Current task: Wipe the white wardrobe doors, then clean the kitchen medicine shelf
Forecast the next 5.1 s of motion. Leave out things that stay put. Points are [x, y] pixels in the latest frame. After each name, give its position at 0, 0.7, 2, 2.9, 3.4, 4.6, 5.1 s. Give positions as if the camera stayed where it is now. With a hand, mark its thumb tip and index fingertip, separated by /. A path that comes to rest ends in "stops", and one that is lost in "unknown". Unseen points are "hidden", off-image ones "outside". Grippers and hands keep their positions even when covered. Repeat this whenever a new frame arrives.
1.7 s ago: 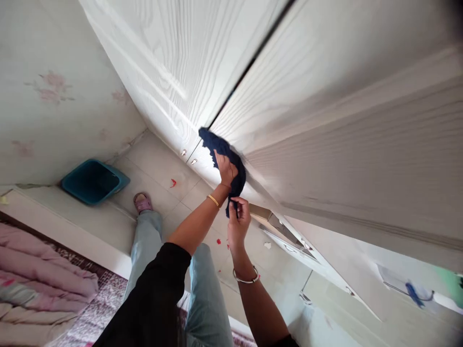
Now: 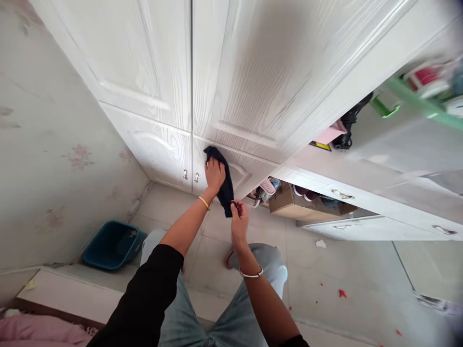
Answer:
dark navy cloth: [224, 176] [257, 162] [200, 177] [248, 163] [311, 114] [293, 138] [288, 143]
left hand: [221, 163]/[221, 158] [256, 167]/[253, 164] [199, 178]/[182, 165] [251, 167]/[233, 147] [285, 138]/[285, 126] [277, 151]/[282, 140] [274, 151]/[279, 143]
right hand: [233, 202]/[232, 202] [257, 170]/[266, 158] [228, 193]/[224, 188] [295, 176]/[291, 173] [303, 125]/[320, 106] [285, 146]/[300, 126] [282, 147]/[300, 126]

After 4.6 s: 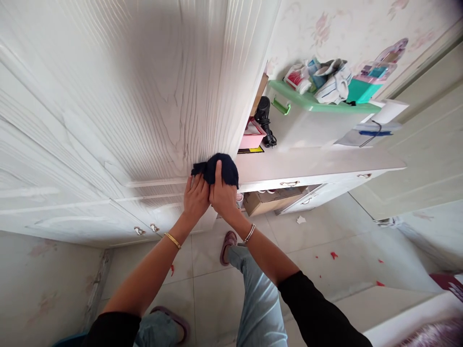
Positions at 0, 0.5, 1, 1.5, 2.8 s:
dark navy cloth: [217, 169] [214, 174] [212, 169] [218, 168] [195, 185]
left hand: [209, 184]/[210, 171] [207, 185]/[210, 174] [208, 184]/[210, 172] [207, 184]/[209, 172] [178, 196]/[176, 186]
right hand: [212, 180]/[216, 158] [210, 181]/[214, 160] [204, 176]/[210, 152] [207, 174]/[207, 154] [194, 187]/[205, 173]

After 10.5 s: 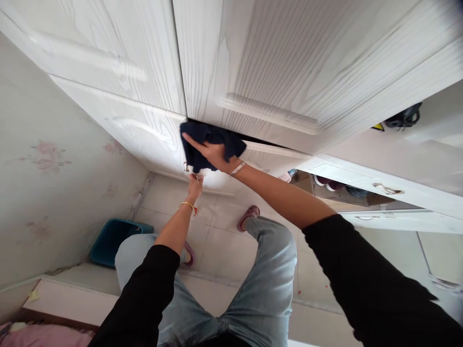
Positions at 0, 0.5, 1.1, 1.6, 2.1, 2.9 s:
dark navy cloth: [211, 144] [261, 156] [254, 156] [194, 140] [275, 160] [279, 162]
small white wood-grain wardrobe door: [231, 173] [228, 167] [231, 172] [229, 164] [221, 165] [221, 165]
right hand: [201, 141]/[185, 136] [257, 153]/[245, 149] [255, 153]/[242, 148] [192, 143]/[175, 138] [276, 160]/[261, 153] [279, 165]/[270, 151]

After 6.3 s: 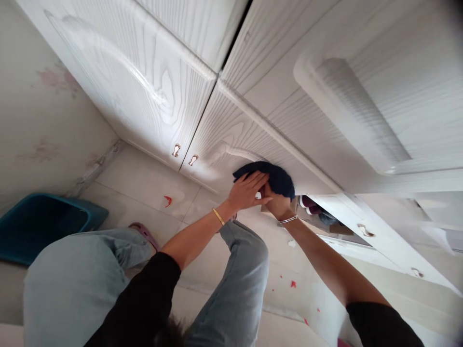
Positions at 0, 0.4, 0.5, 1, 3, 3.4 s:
dark navy cloth: [267, 177] [221, 164] [226, 165] [259, 188] [226, 130] [266, 156]
left hand: [273, 200]/[270, 177] [226, 179]/[217, 159] [227, 179]/[217, 157] [259, 199]/[262, 187] [226, 143]/[220, 126] [271, 167]/[266, 157]
right hand: [264, 190]/[264, 179] [223, 174]/[222, 165] [224, 172]/[224, 162] [259, 198]/[259, 187] [232, 154]/[224, 136] [272, 178]/[273, 165]

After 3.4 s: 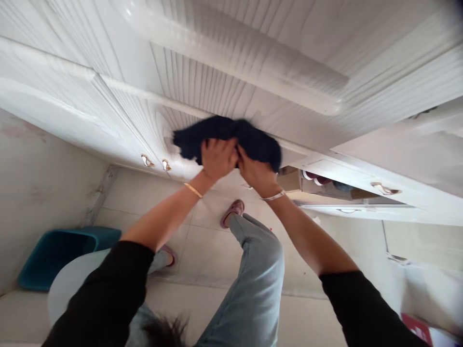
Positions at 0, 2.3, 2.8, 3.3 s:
dark navy cloth: [227, 138] [257, 156] [232, 176] [242, 168]
left hand: [236, 148]/[231, 139] [247, 166]/[261, 162] unknown
right hand: [239, 159]/[240, 145] [256, 164]/[257, 156] [235, 181]/[233, 180] [239, 174]/[236, 170]

